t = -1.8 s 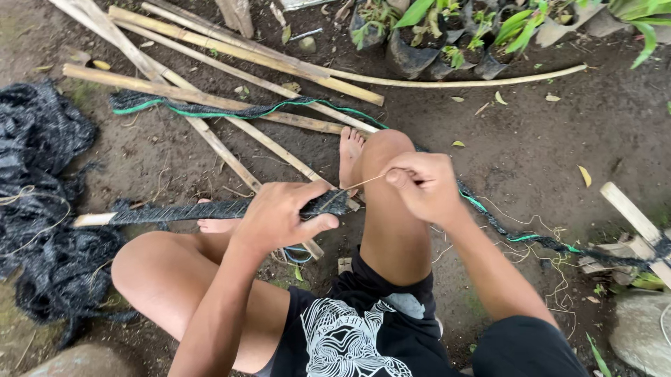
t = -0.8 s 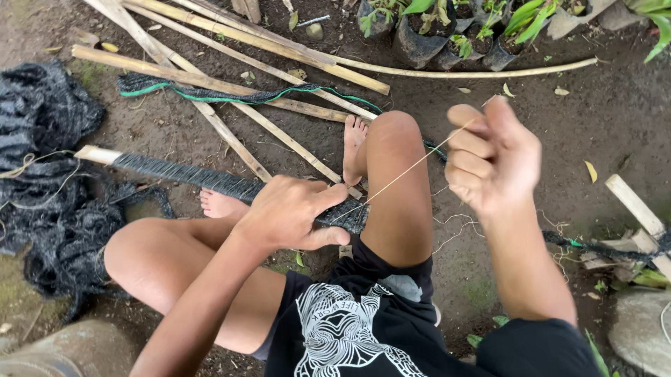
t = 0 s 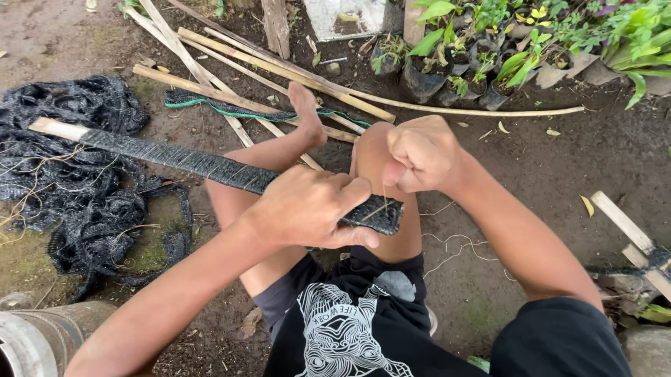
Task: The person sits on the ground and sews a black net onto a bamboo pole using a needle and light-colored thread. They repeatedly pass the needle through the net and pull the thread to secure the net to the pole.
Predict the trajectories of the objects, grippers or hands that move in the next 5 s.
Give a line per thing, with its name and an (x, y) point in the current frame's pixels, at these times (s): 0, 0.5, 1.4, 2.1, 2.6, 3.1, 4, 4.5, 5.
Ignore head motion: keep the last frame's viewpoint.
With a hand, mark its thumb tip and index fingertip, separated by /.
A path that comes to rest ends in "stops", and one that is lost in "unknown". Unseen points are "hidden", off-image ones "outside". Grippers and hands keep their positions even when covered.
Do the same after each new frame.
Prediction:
bamboo pole wrapped in black net: (215, 168) (213, 168) (240, 187) (239, 177) (237, 175) (240, 188) (248, 167) (246, 166) (248, 159)
light-colored thread: (385, 195) (377, 192) (363, 194) (375, 205) (370, 214) (368, 218) (377, 164) (378, 190) (368, 195)
left hand: (376, 241)/(343, 198) (366, 220)/(338, 189) (358, 226)/(340, 201) (358, 217)/(326, 200) (353, 220)/(322, 203) (359, 240)/(339, 221) (354, 178)/(350, 186) (352, 202)/(346, 179) (350, 196)/(364, 165)
right hand: (379, 172)/(413, 157) (372, 173)/(403, 162) (370, 184)/(391, 174) (379, 224)/(399, 225) (371, 234)/(391, 237) (370, 203)/(395, 199) (404, 135)/(407, 154) (403, 165)/(394, 167) (359, 195)/(359, 178)

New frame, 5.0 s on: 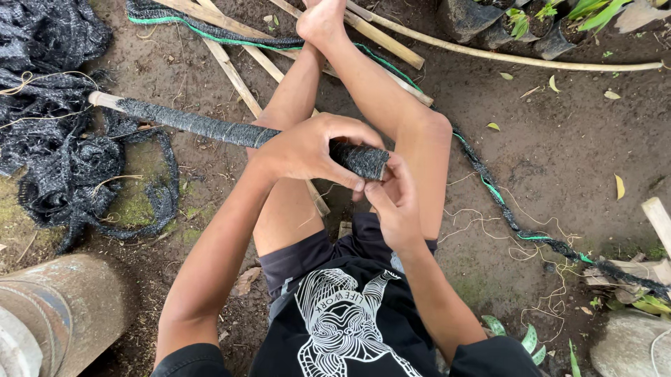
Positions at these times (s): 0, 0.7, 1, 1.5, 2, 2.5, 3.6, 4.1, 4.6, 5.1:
bamboo pole wrapped in black net: (233, 133) (245, 119) (250, 121) (249, 124) (252, 115) (237, 116) (250, 118) (248, 138) (246, 145) (242, 146)
light-colored thread: (380, 182) (378, 174) (401, 168) (402, 156) (413, 136) (413, 132) (406, 146) (402, 146) (412, 173) (386, 183)
left hand: (358, 189)/(379, 150) (381, 147)/(382, 149) (388, 143)/(381, 144) (390, 136)/(385, 131) (407, 102)/(402, 95) (404, 92)/(399, 89) (387, 103)/(381, 96) (373, 154)/(374, 150) (371, 194)/(370, 180) (372, 195)/(370, 178)
right hand: (368, 182)/(372, 159) (385, 177)/(391, 173) (406, 167)/(413, 162) (409, 166)/(413, 160) (413, 138)/(418, 139) (411, 126)/(415, 130) (444, 135)/(451, 134) (459, 88)/(467, 87) (490, 112)/(500, 96) (398, 181)/(393, 172)

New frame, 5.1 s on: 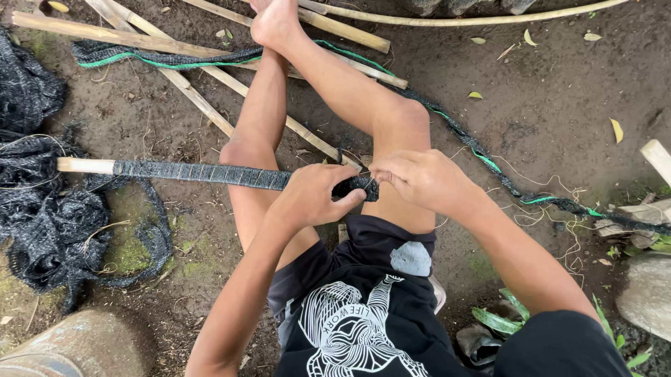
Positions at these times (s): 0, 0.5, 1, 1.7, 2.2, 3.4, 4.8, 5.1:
bamboo pole wrapped in black net: (218, 174) (288, 180) (302, 192) (287, 194) (285, 195) (276, 202) (265, 197) (266, 196)
light-colored thread: (372, 180) (454, 174) (455, 202) (430, 217) (454, 211) (433, 199) (431, 195) (414, 195)
left hand: (361, 196)/(356, 178) (445, 213)/(442, 178) (453, 237)/(441, 210) (433, 216)/(442, 187) (439, 230)/(443, 202) (423, 231)/(429, 203) (413, 215)/(443, 187) (414, 205)/(439, 177)
right hand: (384, 176)/(377, 168) (469, 156)/(469, 150) (461, 188)/(461, 185) (436, 221)/(432, 222) (474, 199)/(460, 195) (436, 185)/(429, 188) (437, 178)/(436, 176) (410, 171)/(411, 179)

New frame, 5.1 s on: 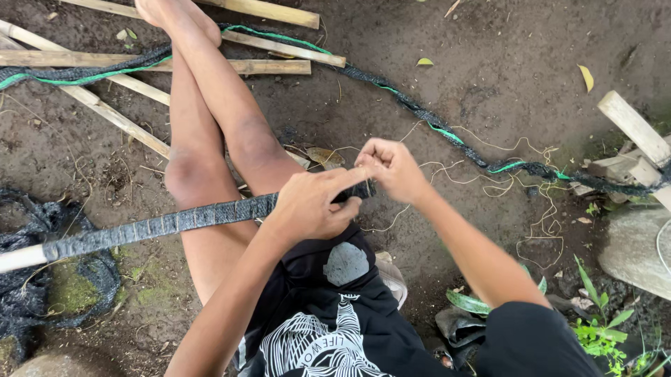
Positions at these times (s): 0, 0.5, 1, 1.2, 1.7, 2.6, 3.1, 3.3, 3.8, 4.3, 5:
light-colored thread: (368, 184) (361, 189) (360, 181) (361, 178) (361, 179) (360, 173) (360, 170) (361, 169) (372, 173) (366, 167) (372, 169)
left hand: (357, 202)/(377, 168) (350, 189)/(365, 164) (356, 177)/(363, 163) (356, 176)/(363, 162) (358, 178)/(360, 168) (355, 169)/(357, 164) (354, 168)/(356, 162) (355, 166)/(355, 161) (358, 167)/(358, 160) (358, 167)/(357, 161) (367, 182)/(360, 167)
right hand: (360, 159)/(363, 167) (370, 193)/(371, 194) (365, 172)/(369, 170) (363, 170)/(373, 162) (362, 173)/(375, 157) (361, 173)/(366, 169) (363, 176)/(367, 171) (365, 174)/(368, 170) (379, 168)/(383, 163) (369, 174)/(372, 167) (378, 171)/(380, 164)

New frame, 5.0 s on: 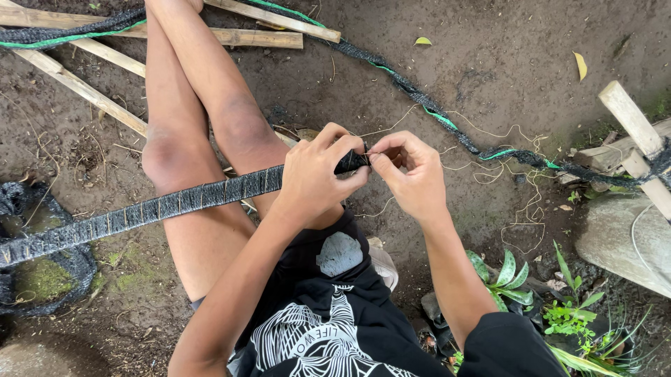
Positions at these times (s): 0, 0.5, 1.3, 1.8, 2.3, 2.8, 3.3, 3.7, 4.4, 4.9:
bamboo pole wrapped in black net: (163, 207) (164, 205) (169, 199) (176, 198) (178, 198) (178, 199) (178, 199) (182, 198) (191, 195) (191, 195)
light-colored thread: (368, 155) (370, 164) (363, 142) (373, 137) (369, 142) (365, 145) (363, 151) (352, 157) (350, 148) (350, 149)
left hand: (363, 169)/(357, 153) (358, 172)/(353, 149) (349, 163)/(353, 127) (356, 155)/(353, 117) (351, 157)/(356, 97) (353, 157)/(362, 128) (349, 164)/(360, 140) (342, 170)/(355, 146) (341, 172)/(350, 153) (340, 176)/(349, 155)
right hand: (375, 157)/(377, 150) (375, 170)/(381, 165) (369, 140)/(373, 139) (379, 148)/(388, 145) (379, 155)/(382, 150) (381, 161)/(386, 156) (382, 163)/(385, 160) (364, 158)/(368, 151) (357, 153)/(354, 132) (359, 147)/(353, 133)

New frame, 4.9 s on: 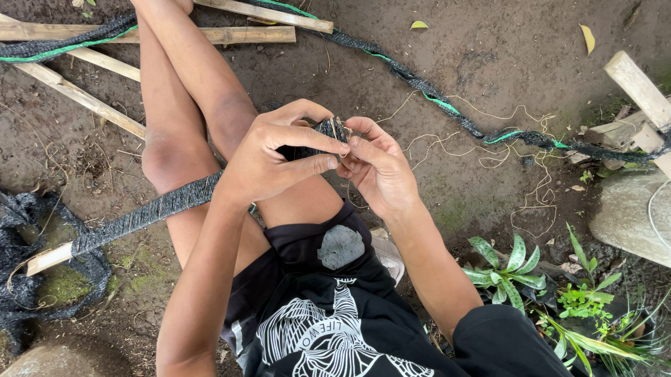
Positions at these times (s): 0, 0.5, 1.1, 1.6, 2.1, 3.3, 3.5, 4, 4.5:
light-colored thread: (347, 140) (353, 133) (350, 134) (352, 135) (348, 129) (348, 149) (353, 161) (361, 137) (349, 132)
left hand: (336, 168)/(344, 146) (337, 168)/(346, 145) (334, 167)/(343, 142) (332, 163)/(341, 139) (333, 164)/(340, 139) (334, 157)/(341, 123) (335, 161)/(341, 124) (337, 165)/(344, 129) (338, 174)/(344, 138)
right hand: (355, 138)/(349, 124) (369, 135)/(367, 129) (375, 138)/(374, 135) (356, 147)/(367, 134) (348, 145)/(335, 135) (352, 166)/(351, 164) (362, 178)/(365, 174) (394, 137)/(395, 137) (359, 132)/(360, 124)

